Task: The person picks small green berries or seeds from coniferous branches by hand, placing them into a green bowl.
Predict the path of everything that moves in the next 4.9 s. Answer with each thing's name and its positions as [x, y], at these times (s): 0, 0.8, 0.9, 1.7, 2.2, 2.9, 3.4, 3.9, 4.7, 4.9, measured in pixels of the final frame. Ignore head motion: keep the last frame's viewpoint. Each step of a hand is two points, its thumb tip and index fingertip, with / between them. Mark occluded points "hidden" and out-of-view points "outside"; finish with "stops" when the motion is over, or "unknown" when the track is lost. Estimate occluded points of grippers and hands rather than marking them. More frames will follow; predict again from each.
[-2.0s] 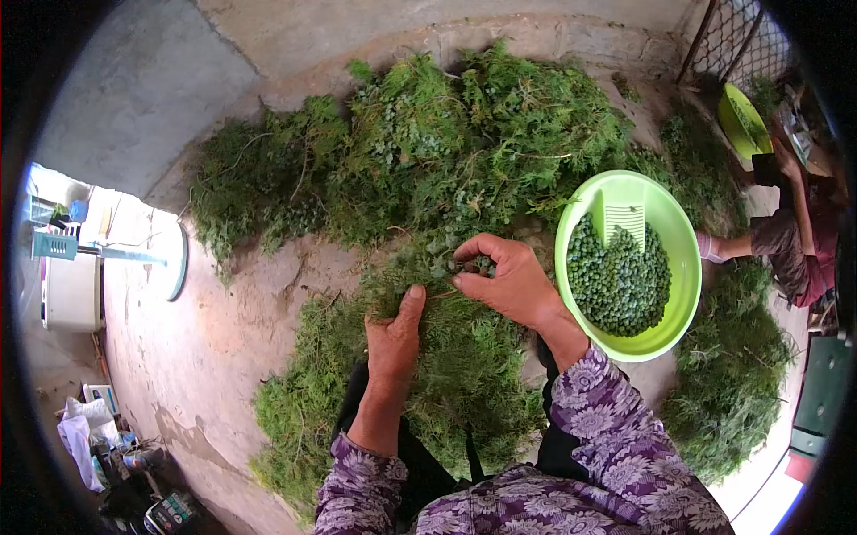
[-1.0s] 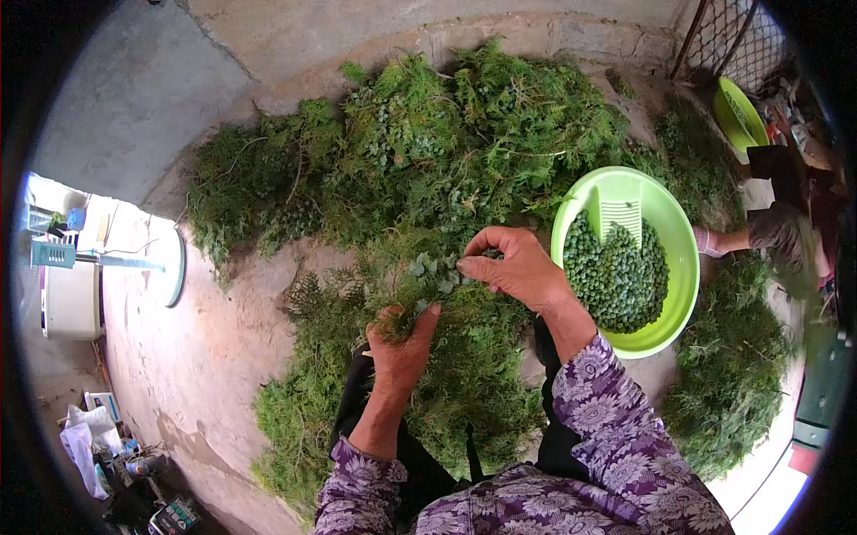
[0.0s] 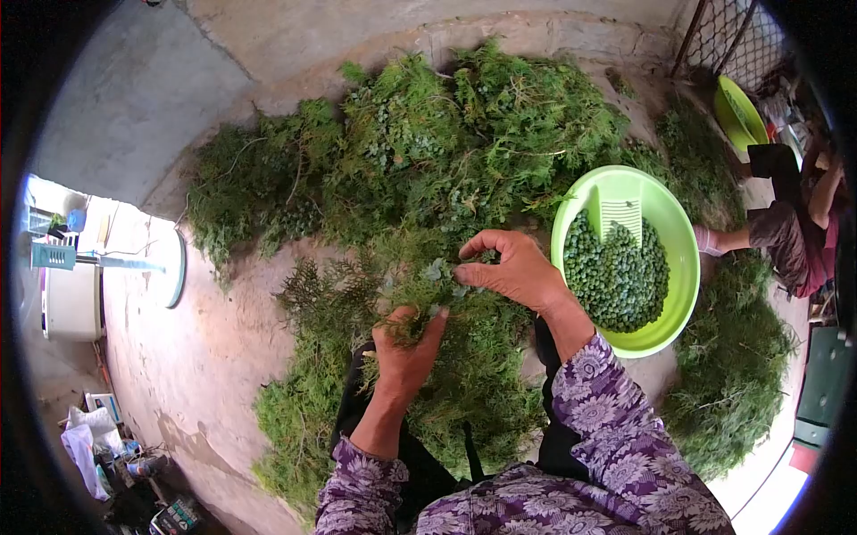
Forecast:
handful of green berries: [487, 255] [519, 237] [503, 260] [476, 272] [476, 268] hidden hidden hidden hidden hidden
left hand: [438, 314]/[434, 309] [437, 315]/[430, 324] [436, 315]/[427, 320] [435, 310]/[428, 306] [438, 302]/[435, 301] [429, 311]/[417, 326] [445, 310]/[432, 319] [447, 307]/[441, 313] stops
right hand: [459, 271]/[466, 256] [501, 220]/[499, 221] [490, 237]/[484, 228] [453, 298]/[453, 272] [455, 285]/[459, 265] [616, 225]/[622, 207] [464, 278]/[461, 256] [469, 278]/[471, 249] [475, 255]/[466, 258] [477, 267]/[469, 258]

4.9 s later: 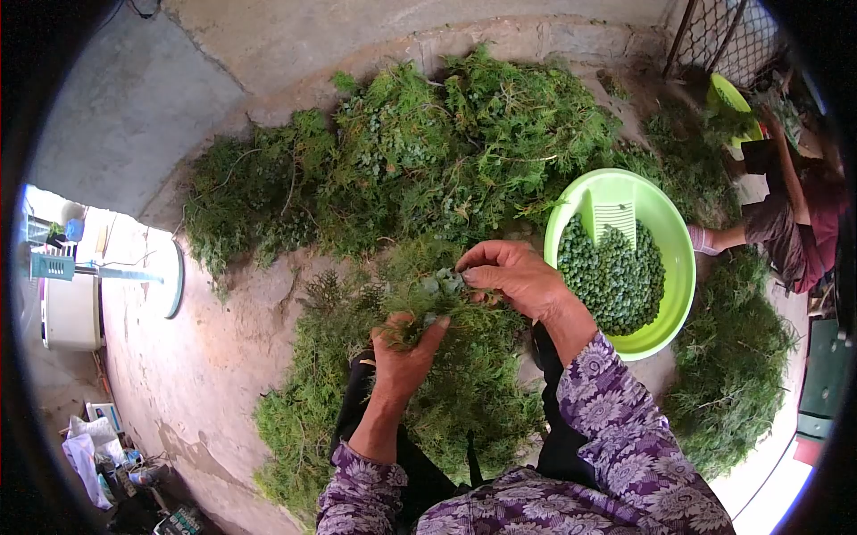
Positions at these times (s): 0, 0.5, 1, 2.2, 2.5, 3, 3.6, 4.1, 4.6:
green conifer branch: [408, 294] [410, 294] [400, 297] [421, 299] [416, 299] [415, 295] [426, 290] [423, 290] [437, 307]
handful of green berries: hidden hidden hidden hidden hidden [479, 279] [491, 272] [494, 269] [497, 267]
left hand: [441, 320]/[437, 317] [451, 323]/[444, 324] [435, 325]/[426, 340] [464, 326]/[459, 321] [461, 326]/[458, 322] [460, 323]/[455, 320] [471, 320]/[468, 315] [465, 319]/[464, 313] [457, 339]/[452, 320]
right hand: [465, 276]/[458, 266] [466, 280]/[463, 274] [556, 208]/[553, 204] [475, 309]/[456, 277] [473, 312]/[452, 278] [471, 292]/[454, 269] [483, 286]/[469, 265] [475, 287]/[456, 260] [497, 246]/[485, 248]

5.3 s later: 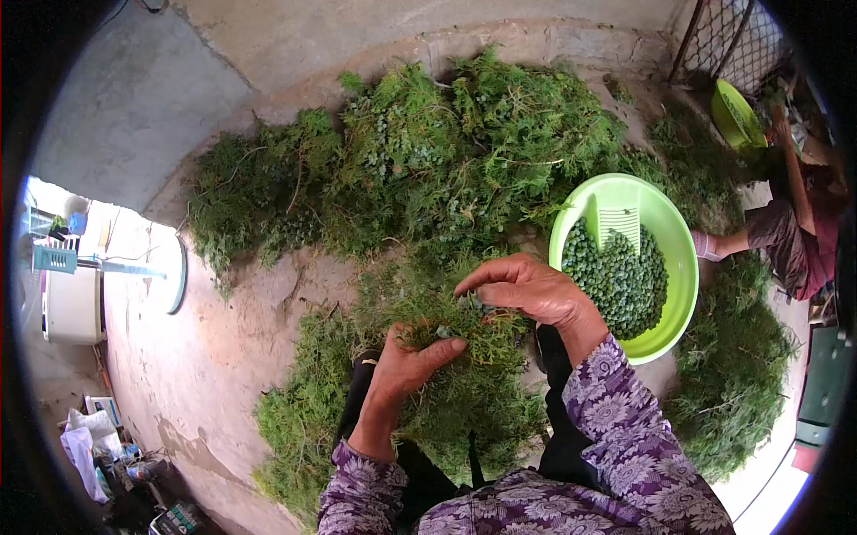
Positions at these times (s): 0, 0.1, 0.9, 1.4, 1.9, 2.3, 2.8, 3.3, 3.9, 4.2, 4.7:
handful of green berries: hidden hidden hidden hidden hidden [498, 280] [487, 302] hidden hidden hidden hidden
left hand: [461, 338]/[457, 323] [461, 338]/[456, 322] [462, 347]/[460, 330] [463, 344]/[462, 330] [466, 351]/[465, 331] [457, 350]/[454, 330] [458, 346]/[455, 325] [455, 342]/[453, 325] [459, 334]/[457, 315] [461, 340]/[458, 321] [443, 352]/[436, 317]
right hand: [478, 293]/[461, 292] [473, 296]/[460, 293] [467, 304]/[455, 311] [469, 304]/[457, 299] [485, 260]/[487, 257] [487, 259]/[475, 256] [466, 284]/[461, 289] [470, 304]/[458, 299] [461, 260]/[464, 281] [465, 260]/[482, 272] [456, 306]/[442, 296]

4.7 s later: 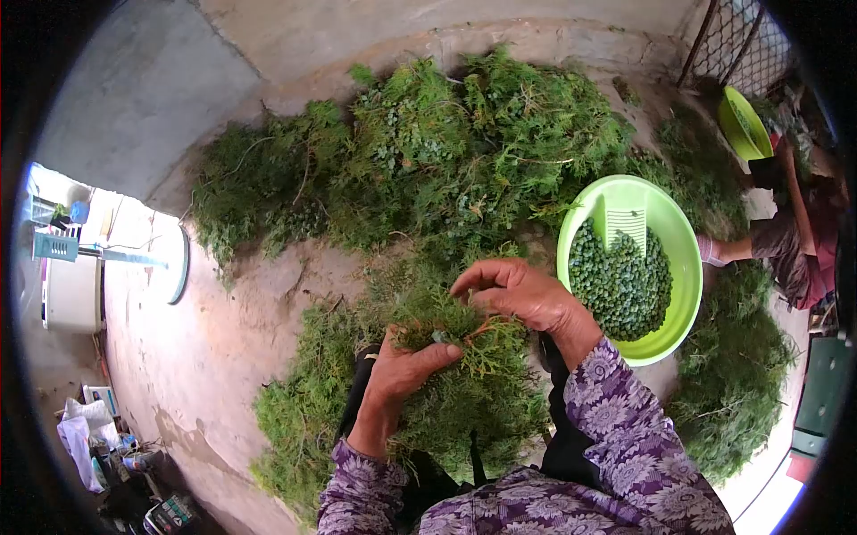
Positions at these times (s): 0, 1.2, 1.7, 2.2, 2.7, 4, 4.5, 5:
green conifer branch: [437, 318] [442, 324] [444, 318] [447, 321] [412, 307] [427, 305] [424, 304] [404, 308]
handful of green berries: hidden [493, 313] [495, 296] [497, 284] [480, 307] [508, 290] [519, 280] hidden
left hand: [458, 347]/[450, 312] [463, 352]/[454, 320] [473, 349]/[472, 328] [474, 347]/[473, 329] [455, 323]/[451, 322] [474, 344]/[466, 334] [474, 344]/[468, 332] [321, 300]/[336, 287]
right hand: [471, 301]/[457, 292] [485, 337]/[468, 324] [483, 325]/[466, 312] [485, 291]/[480, 279] [459, 323]/[462, 311] [494, 263]/[484, 268] [499, 255]/[503, 266] [626, 231]/[632, 218]

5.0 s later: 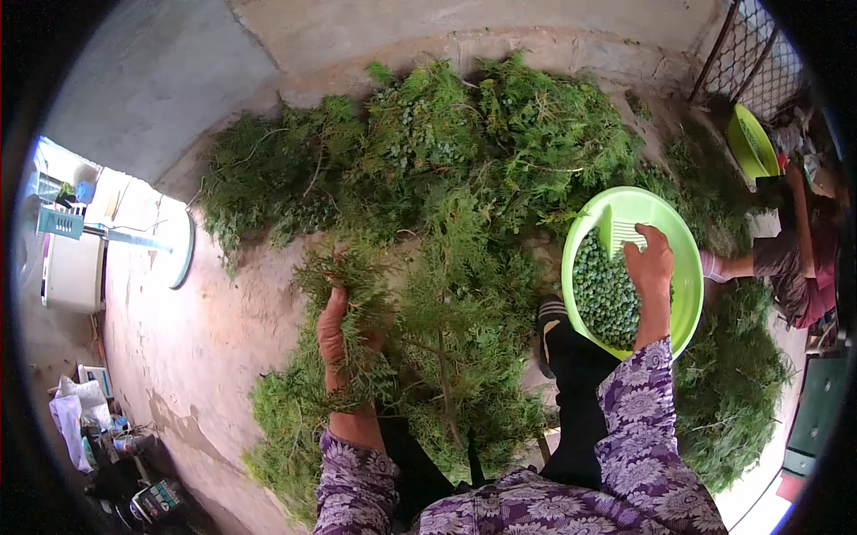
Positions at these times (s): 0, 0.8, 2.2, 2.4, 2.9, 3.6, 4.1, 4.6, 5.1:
green conifer branch: [415, 301] [409, 327] outside outside outside outside hidden hidden hidden
left hand: [334, 288]/[349, 277] [306, 335]/[328, 318] outside outside unknown
right hand: [632, 240]/[639, 228] [597, 232]/[598, 233] [752, 487]/[772, 466] [795, 428]/[809, 392] unknown

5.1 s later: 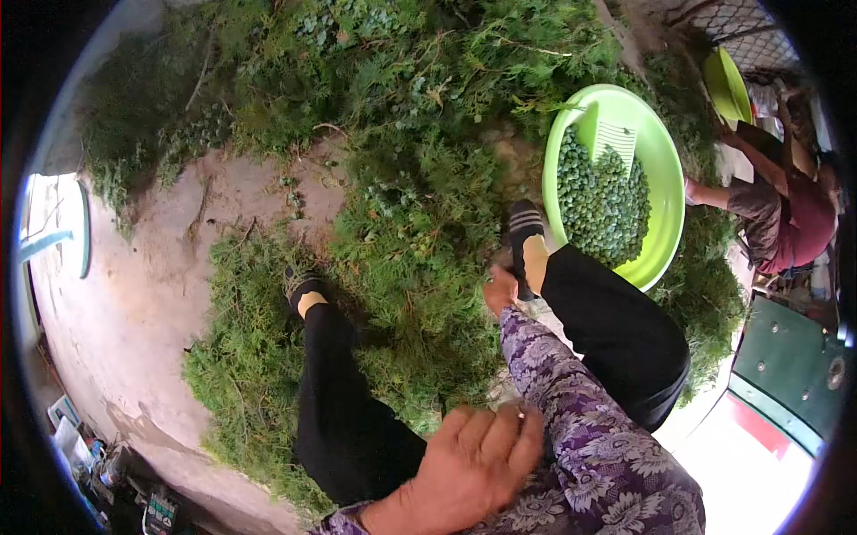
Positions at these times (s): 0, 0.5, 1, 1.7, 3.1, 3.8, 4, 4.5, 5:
green conifer sprig: [418, 274] [418, 274] [418, 274] [418, 274] [418, 274] [418, 274] [418, 274] [396, 248] [379, 279]
left hand: [528, 446]/[544, 413] [490, 467]/[497, 433] [472, 465]/[470, 430] [447, 477]/[445, 440] [434, 481]/[424, 450] [418, 479]/[413, 443] [402, 480]/[395, 443] [424, 500]/[417, 471] [406, 458]/[342, 414]
right hand: [489, 281]/[494, 269] [495, 277]/[500, 274] [433, 270]/[435, 260] [436, 274]/[444, 264] [492, 289]/[496, 295] [350, 309]/[351, 310] [351, 300]/[354, 292] [441, 254]/[434, 247] [393, 404]/[376, 389]

